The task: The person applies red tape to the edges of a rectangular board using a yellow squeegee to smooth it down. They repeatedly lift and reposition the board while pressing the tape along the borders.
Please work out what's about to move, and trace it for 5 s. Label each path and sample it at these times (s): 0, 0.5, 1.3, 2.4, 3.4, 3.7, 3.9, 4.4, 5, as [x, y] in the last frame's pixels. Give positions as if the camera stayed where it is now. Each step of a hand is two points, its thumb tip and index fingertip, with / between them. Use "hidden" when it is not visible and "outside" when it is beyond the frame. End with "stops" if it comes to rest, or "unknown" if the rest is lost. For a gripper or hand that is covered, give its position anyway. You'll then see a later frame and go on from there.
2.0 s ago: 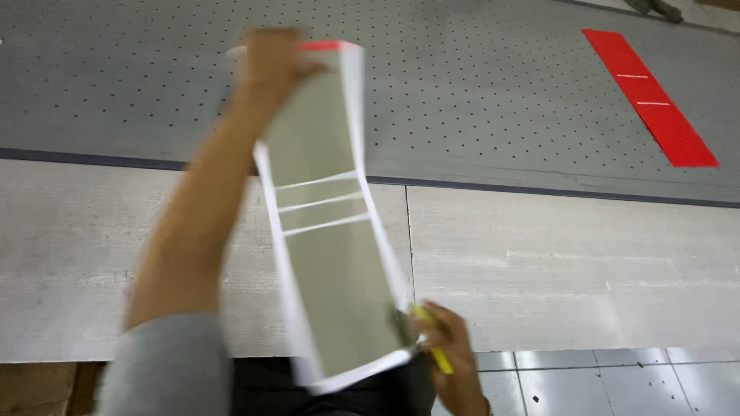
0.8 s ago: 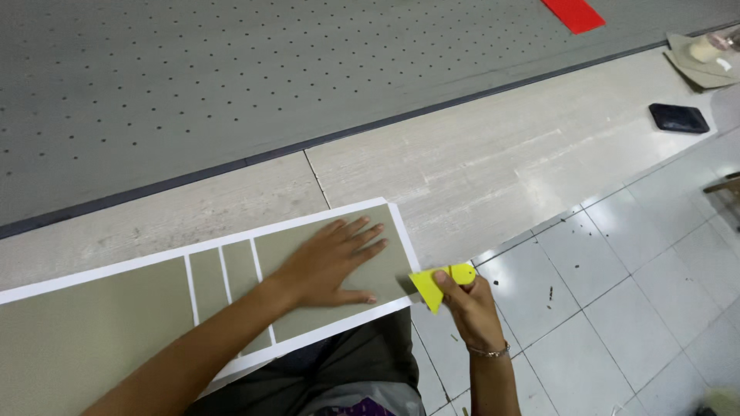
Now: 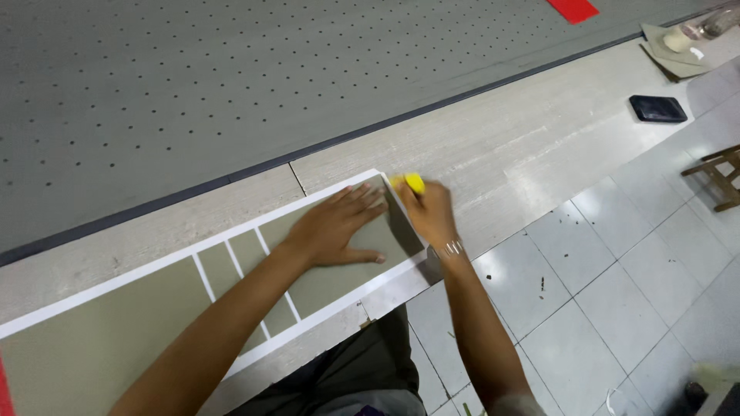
grey board with red cover: [225, 289] [224, 288] [225, 280] [226, 283] [188, 310] [185, 310] [187, 312] [189, 313] [180, 289]
yellow squeegee: [410, 184] [379, 227] [391, 210] [407, 223] [382, 176] [346, 172] [369, 165] [339, 178] [428, 233]
left hand: [384, 258]/[387, 204] [381, 206]/[401, 188] [367, 190]/[372, 171] [360, 183]/[366, 150] [355, 242]/[364, 219] [355, 244]/[362, 222] [355, 244]/[362, 220] [356, 243]/[363, 222] [376, 250]/[392, 241]
right hand: [399, 183]/[410, 206] [392, 240]/[384, 219] [393, 218]/[376, 202] [417, 225]/[406, 222] [378, 185]/[385, 189] [349, 183]/[359, 182] [367, 178]/[375, 180] [341, 189]/[344, 187] [417, 240]/[407, 239]

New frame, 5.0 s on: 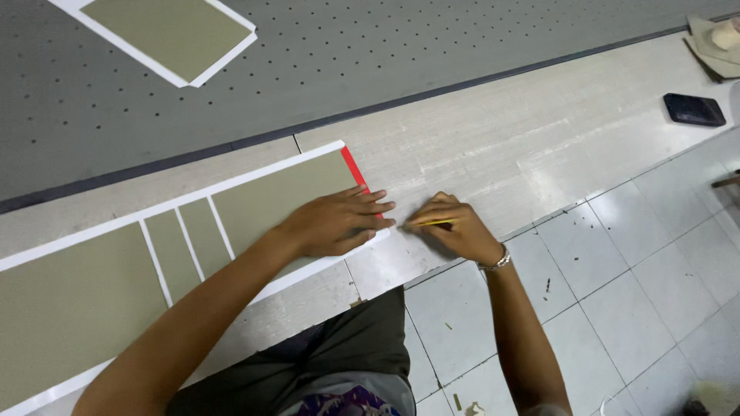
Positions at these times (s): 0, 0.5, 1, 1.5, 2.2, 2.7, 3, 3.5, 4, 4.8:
grey board with red cover: [173, 254] [174, 258] [174, 256] [170, 253] [142, 275] [135, 272] [135, 269] [138, 269] [134, 270] [145, 263]
yellow squeegee: [429, 222] [419, 242] [420, 237] [419, 252] [356, 134] [318, 129] [316, 189] [322, 150] [279, 199] [220, 192]
left hand: [374, 234]/[392, 227] [376, 246]/[387, 228] [378, 269]/[383, 240] [376, 227]/[377, 209] [321, 212]/[253, 148] [318, 226]/[255, 150] [290, 195]/[263, 180] [266, 193]/[261, 186] [252, 186]/[250, 178] [205, 207]/[202, 200]
right hand: [417, 228]/[407, 226] [407, 236]/[398, 233] [408, 231]/[397, 230] [405, 255]/[394, 253] [362, 139]/[362, 139] [320, 139]/[322, 140] [326, 188]/[317, 186] [329, 160]/[304, 160] [286, 192]/[265, 191] [250, 190]/[227, 189]

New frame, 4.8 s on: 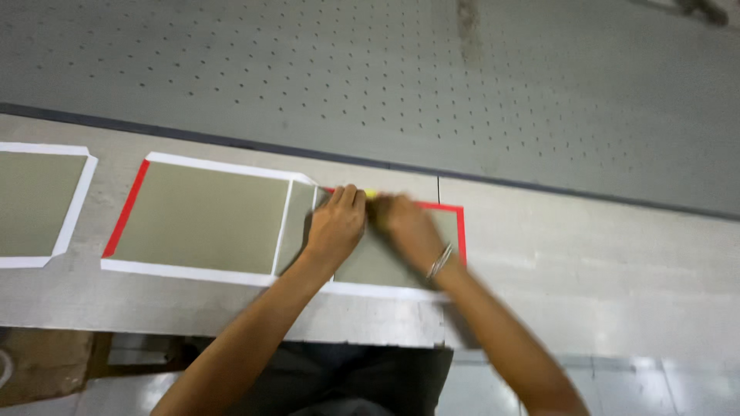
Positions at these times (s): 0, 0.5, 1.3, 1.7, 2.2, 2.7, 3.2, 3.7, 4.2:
grey board with red cover: [295, 231] [295, 238] [291, 233] [294, 239] [296, 240] [303, 241] [302, 245] [298, 242] [301, 258]
yellow squeegee: [373, 205] [376, 214] [328, 201] [337, 185] [276, 210] [249, 210] [243, 168] [186, 203] [144, 186]
left hand: [356, 210]/[356, 204] [323, 207]/[322, 189] [304, 191]/[308, 197] [260, 203]/[274, 187] [260, 192]/[263, 184] [221, 190]/[224, 187] [161, 199]/[163, 176] [145, 200]/[149, 175] [120, 204]/[116, 182]
right hand: [396, 214]/[380, 204] [391, 221]/[372, 209] [350, 210]/[330, 199] [335, 189]/[320, 184] [290, 213]/[277, 206] [265, 209]/[248, 202] [242, 177]/[228, 174] [209, 200]/[191, 202] [169, 188]/[128, 190]

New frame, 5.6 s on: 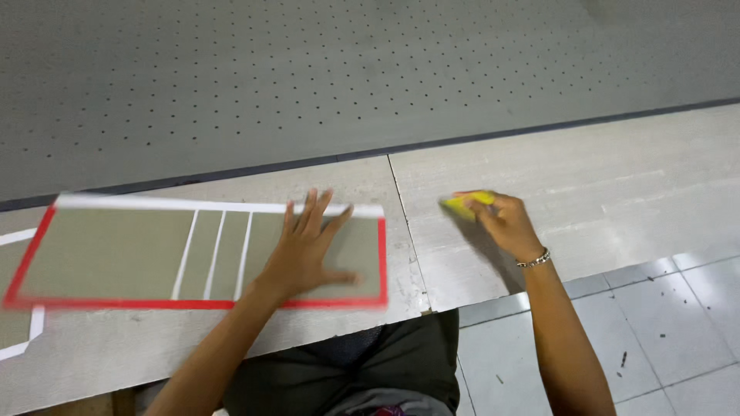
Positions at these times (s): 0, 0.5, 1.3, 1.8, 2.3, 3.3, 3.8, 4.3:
grey board with red cover: [210, 254] [289, 236] [294, 236] [291, 231] [289, 227] [294, 233] [287, 244] [298, 251]
yellow squeegee: [467, 202] [476, 192] [441, 216] [473, 163] [413, 195] [377, 197] [349, 180] [322, 226]
left hand: [360, 287]/[350, 215] [435, 241]/[410, 176] [409, 207]/[403, 194] [403, 203]/[400, 197] [390, 195]/[387, 184] [349, 198]/[351, 196] [299, 216]/[304, 202] [287, 218]/[291, 203]
right hand: [464, 205]/[460, 206] [470, 184]/[486, 196] [453, 216]/[434, 210] [473, 182]/[457, 177] [418, 208]/[409, 202] [386, 197]/[364, 186] [361, 191]/[348, 187] [330, 223]/[315, 219]

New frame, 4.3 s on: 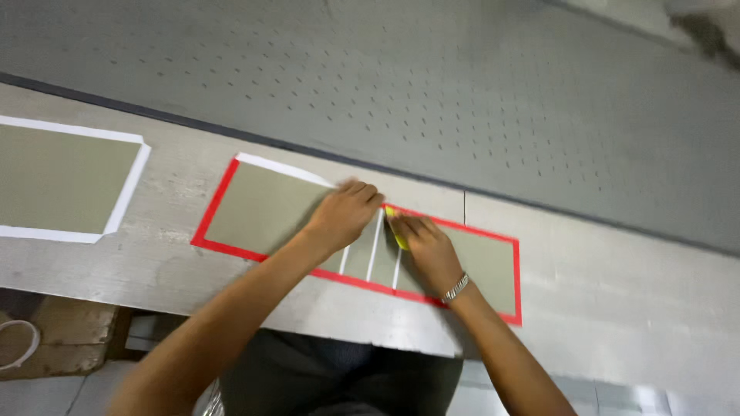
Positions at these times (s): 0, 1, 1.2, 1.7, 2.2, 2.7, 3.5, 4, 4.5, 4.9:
grey board with red cover: [364, 243] [342, 242] [335, 246] [305, 244] [290, 256] [371, 231] [443, 251] outside [538, 14] [538, 14]
yellow squeegee: [397, 229] [341, 191] [350, 167] [280, 195] [257, 170] [514, 240] [554, 257] [554, 229] [563, 235] [570, 246]
left hand: [367, 209]/[376, 196] [289, 184]/[295, 181] [291, 182]/[293, 186] [241, 177]/[246, 168] [235, 175]/[234, 159] [235, 174]/[233, 166] [265, 185]/[262, 190] [403, 87]/[411, 67] [337, 161]/[346, 128] [169, 204]/[132, 167]
right hand: [405, 229]/[393, 220] [362, 198]/[344, 188] [351, 190]/[332, 183] [296, 189]/[279, 187] [275, 176]/[246, 175] [518, 243]/[500, 239] [560, 270]/[545, 237] [557, 239]/[547, 221] [566, 248]/[556, 221] [568, 256]/[566, 231]

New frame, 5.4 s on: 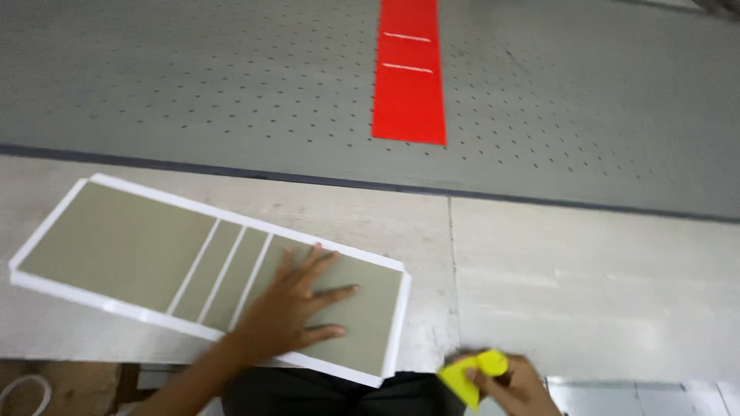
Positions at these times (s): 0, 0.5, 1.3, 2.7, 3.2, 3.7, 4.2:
grey board with red cover: [214, 275] [297, 283] [344, 274] [349, 257] [351, 249] [356, 243] [344, 248]
yellow squeegee: [472, 374] [510, 345] [552, 311] [507, 291] [529, 220] [532, 226] [543, 241]
left hand: [342, 335]/[353, 290] [429, 346]/[444, 293] [502, 285]/[517, 268] [479, 284]/[485, 247] [475, 287]/[487, 246] [473, 283]/[487, 245] [493, 295]/[509, 275]
right hand: [469, 363]/[457, 353] [504, 334]/[494, 323] [537, 303]/[536, 316] [513, 296]/[495, 281] [522, 227]/[529, 231] [525, 236]/[534, 236] [529, 242]/[535, 254]

